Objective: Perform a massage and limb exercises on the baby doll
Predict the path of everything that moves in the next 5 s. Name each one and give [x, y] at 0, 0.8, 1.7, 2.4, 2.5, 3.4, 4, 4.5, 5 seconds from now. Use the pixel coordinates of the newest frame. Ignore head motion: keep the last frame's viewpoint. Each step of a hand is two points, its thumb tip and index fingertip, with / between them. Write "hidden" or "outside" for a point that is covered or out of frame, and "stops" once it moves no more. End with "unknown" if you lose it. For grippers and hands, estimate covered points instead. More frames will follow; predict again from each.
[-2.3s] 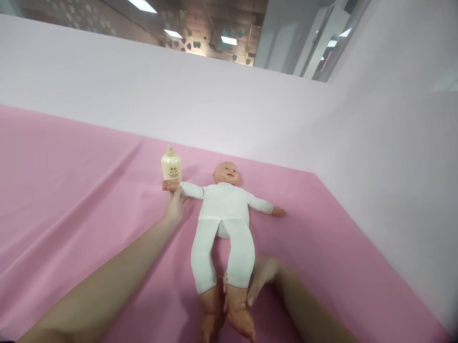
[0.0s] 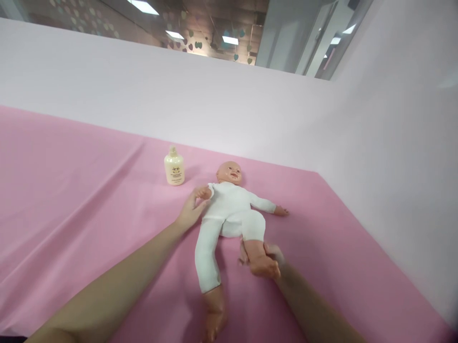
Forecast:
right hand: [258, 244]/[241, 245] [266, 272]/[238, 269] unknown

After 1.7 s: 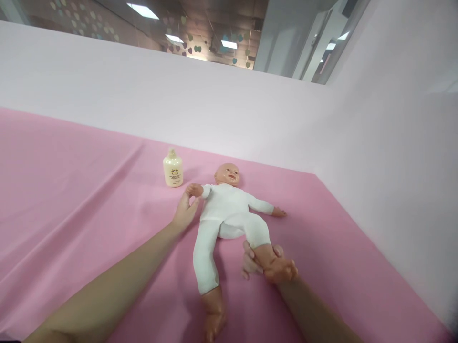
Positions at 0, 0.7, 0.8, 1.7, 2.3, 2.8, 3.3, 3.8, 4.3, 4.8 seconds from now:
left hand: [200, 195]/[198, 185] [186, 186]/[183, 180] [181, 184]/[179, 180] [205, 200]/[205, 189] unknown

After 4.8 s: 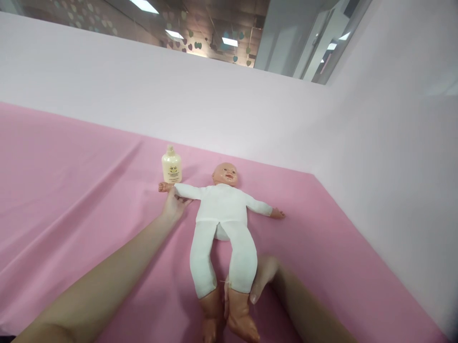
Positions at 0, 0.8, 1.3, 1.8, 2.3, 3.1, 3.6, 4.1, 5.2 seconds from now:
left hand: [176, 185]/[180, 183] [205, 200]/[204, 189] [213, 213]/[215, 200] [176, 185]/[178, 180] [182, 184]/[179, 178] [209, 204]/[206, 191] [168, 185]/[170, 185] [197, 191]/[196, 185] [194, 189]/[193, 185]
right hand: [252, 310]/[238, 300] [272, 239]/[252, 253] [247, 222]/[236, 230] [250, 297]/[232, 292] [271, 291]/[246, 295] [253, 226]/[240, 237] unknown

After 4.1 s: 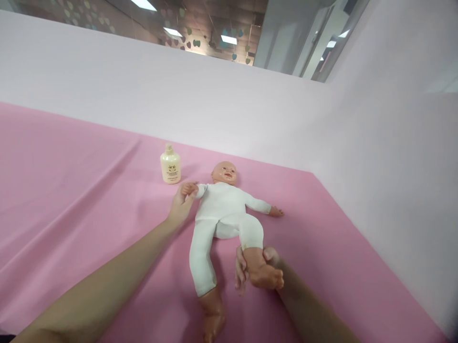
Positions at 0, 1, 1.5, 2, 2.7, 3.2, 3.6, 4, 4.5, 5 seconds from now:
left hand: [196, 189]/[196, 184] [193, 188]/[193, 183] [171, 181]/[172, 180] [203, 197]/[204, 191] [206, 198]/[208, 192] [166, 184]/[170, 182] [173, 180]/[176, 176] [210, 209]/[216, 200] [204, 199]/[206, 190] [177, 182]/[177, 177]
right hand: [267, 254]/[245, 266] [257, 245]/[239, 260] unknown

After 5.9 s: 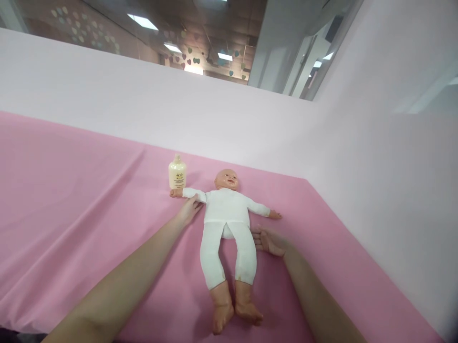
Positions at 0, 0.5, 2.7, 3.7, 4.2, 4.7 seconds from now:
right hand: [255, 223]/[247, 230] [265, 207]/[258, 202] [267, 204]/[268, 202] [268, 204]/[268, 203] [268, 203]/[267, 202] [264, 204]/[274, 197]

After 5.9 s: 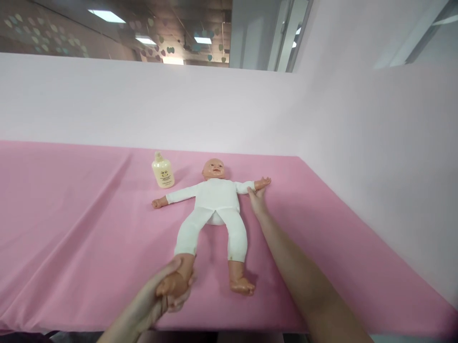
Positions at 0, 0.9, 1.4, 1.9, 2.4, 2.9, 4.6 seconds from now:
left hand: [184, 257]/[192, 265] [178, 213]/[195, 226] [194, 235]/[206, 245] [195, 196]/[198, 211] [195, 202]/[202, 216] unknown

